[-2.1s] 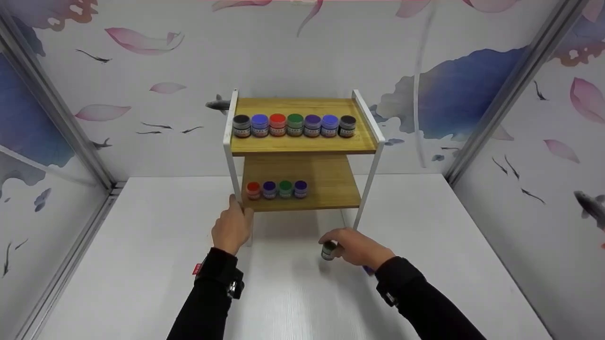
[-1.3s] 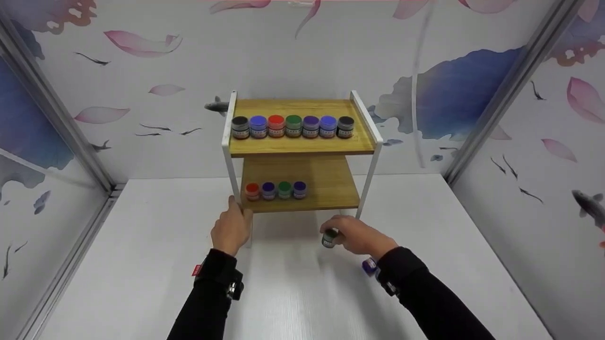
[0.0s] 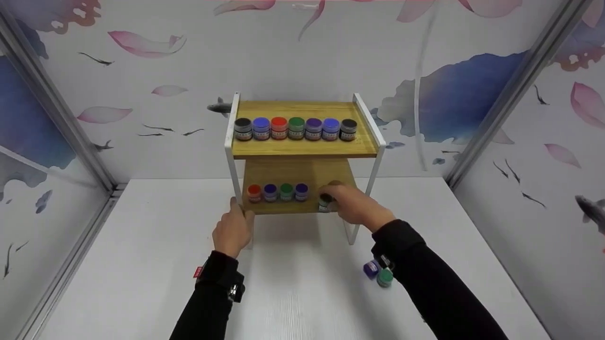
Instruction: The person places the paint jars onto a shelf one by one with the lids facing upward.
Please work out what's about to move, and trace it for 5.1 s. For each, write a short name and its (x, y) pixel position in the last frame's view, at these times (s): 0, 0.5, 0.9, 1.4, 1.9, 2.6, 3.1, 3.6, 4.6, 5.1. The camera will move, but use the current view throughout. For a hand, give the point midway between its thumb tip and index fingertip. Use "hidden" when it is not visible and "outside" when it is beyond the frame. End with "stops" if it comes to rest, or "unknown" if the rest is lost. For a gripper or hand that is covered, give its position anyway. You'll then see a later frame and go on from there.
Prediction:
small dark green paint jar: (325, 202) (322, 196) (318, 193) stops
right hand: (328, 203) (323, 193) (320, 190) (319, 190) (319, 189) (327, 194) (342, 229) (358, 252) (372, 260) (370, 266)

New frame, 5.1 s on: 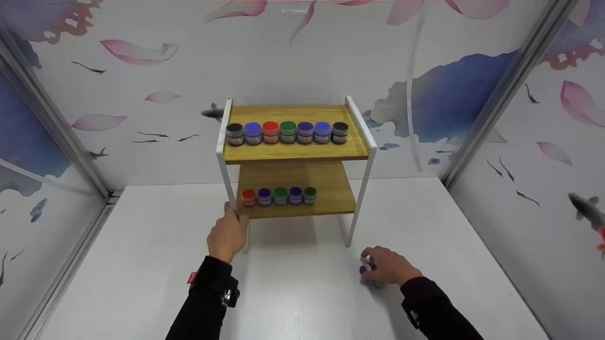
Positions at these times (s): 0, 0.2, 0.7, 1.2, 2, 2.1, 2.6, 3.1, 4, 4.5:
small purple paint jar: (366, 269) (365, 268) (361, 262) (357, 257) (355, 254) (354, 253) (347, 245) (341, 235) (328, 202) (326, 197)
right hand: (366, 268) (365, 271) (360, 266) (353, 260) (354, 255) (352, 254) (347, 245) (341, 237) (331, 202) (328, 195)

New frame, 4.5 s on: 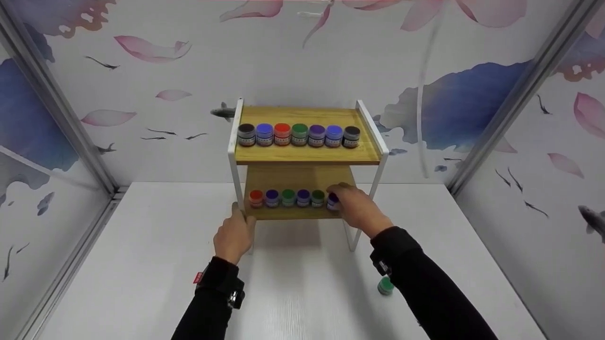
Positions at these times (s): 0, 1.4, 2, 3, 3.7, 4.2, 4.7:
small bright green paint jar: (386, 286) (386, 286) (386, 286) (386, 286) (380, 276) (377, 274) (374, 275)
right hand: (336, 199) (338, 194) (346, 235) (379, 287) (383, 278) (378, 273) (373, 274)

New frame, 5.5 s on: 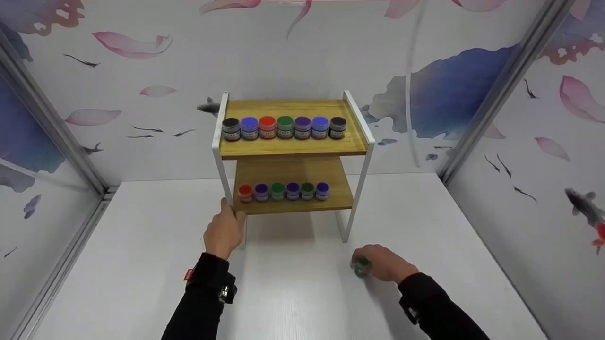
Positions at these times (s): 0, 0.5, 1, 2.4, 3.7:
small bright green paint jar: (361, 266) (361, 266) (360, 264) (343, 208) (334, 192)
right hand: (363, 265) (363, 265) (362, 264) (344, 209) (343, 192)

